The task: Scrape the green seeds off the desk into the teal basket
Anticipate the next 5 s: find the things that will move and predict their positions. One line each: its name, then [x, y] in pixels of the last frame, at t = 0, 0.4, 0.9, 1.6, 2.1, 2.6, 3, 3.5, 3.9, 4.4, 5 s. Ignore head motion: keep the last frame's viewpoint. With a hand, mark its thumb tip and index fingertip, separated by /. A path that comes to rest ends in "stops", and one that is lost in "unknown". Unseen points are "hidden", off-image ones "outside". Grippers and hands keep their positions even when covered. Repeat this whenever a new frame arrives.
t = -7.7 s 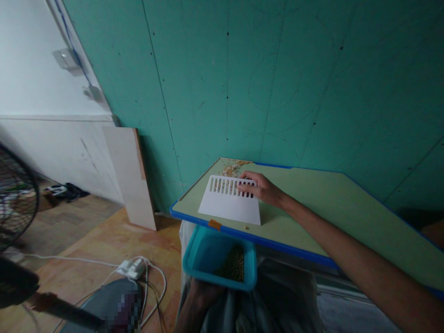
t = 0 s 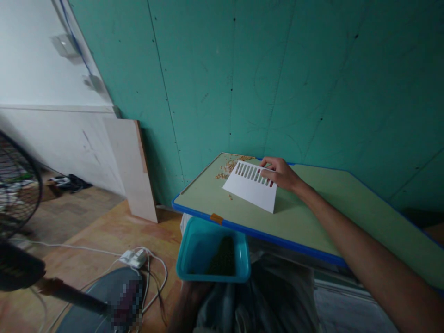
white slotted plastic scraper: [251, 186] [242, 193] [230, 201] [240, 184] [253, 178] [260, 170] [256, 172] [250, 178] [247, 180] [243, 182] [240, 184]
loose green seeds: [229, 168] [229, 168] [229, 168] [229, 168] [229, 168] [229, 168] [232, 171] [228, 175] [227, 183] [226, 190] [231, 196]
left hand: [199, 251]/[208, 250] [202, 252]/[212, 249] [206, 250]/[217, 248] stops
right hand: [259, 174]/[261, 173] [251, 181]/[252, 179] [239, 187]/[236, 185] [245, 172]/[243, 172] [259, 166]/[256, 164] [267, 159]/[265, 157] [262, 161]/[261, 160] [254, 165]/[253, 163] [250, 167]/[249, 166] [246, 169]/[245, 168] [244, 170]/[242, 169]

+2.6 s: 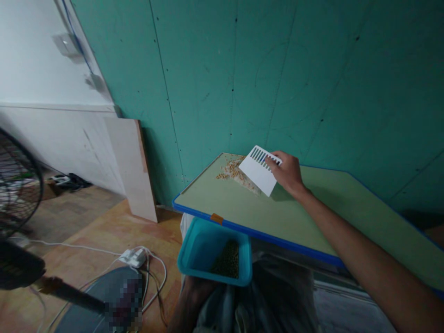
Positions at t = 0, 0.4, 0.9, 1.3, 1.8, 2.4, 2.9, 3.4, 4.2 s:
white slotted plastic scraper: [260, 170] [257, 172] [250, 178] [247, 180] [244, 182] [241, 184] [239, 186] [236, 189] [230, 194]
loose green seeds: [233, 171] [234, 171] [230, 174] [229, 182] [228, 189] [234, 195] [233, 197] [231, 200] [229, 210]
right hand: [267, 159]/[266, 157] [263, 161]/[262, 160] [255, 165]/[253, 163] [251, 167]/[249, 166] [247, 169]/[245, 168] [245, 170]/[243, 169] [242, 172]/[240, 171] [240, 174]/[238, 174] [235, 178]/[234, 179]

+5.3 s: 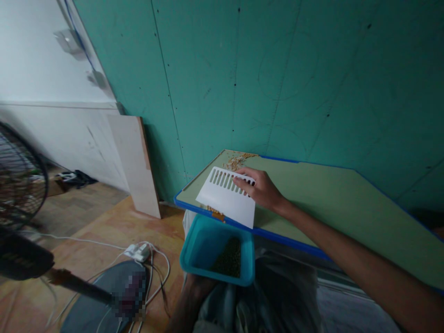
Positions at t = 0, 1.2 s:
loose green seeds: [216, 213] [206, 225]

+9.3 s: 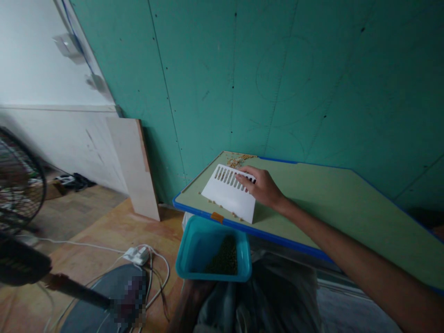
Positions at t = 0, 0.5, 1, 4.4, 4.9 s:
white slotted plastic scraper: [230, 192] [228, 194] [226, 195] [227, 194] [221, 198]
right hand: [237, 176]/[235, 177] [235, 177]/[233, 178] [233, 179]/[232, 181] [235, 178]/[233, 178] [231, 183]/[226, 176]

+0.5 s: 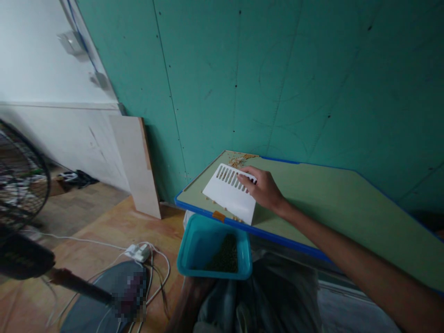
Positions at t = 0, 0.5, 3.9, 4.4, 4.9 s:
teal plastic basket: [215, 248] [214, 248] hidden hidden [204, 243]
loose green seeds: [226, 211] [224, 213] hidden hidden [220, 249]

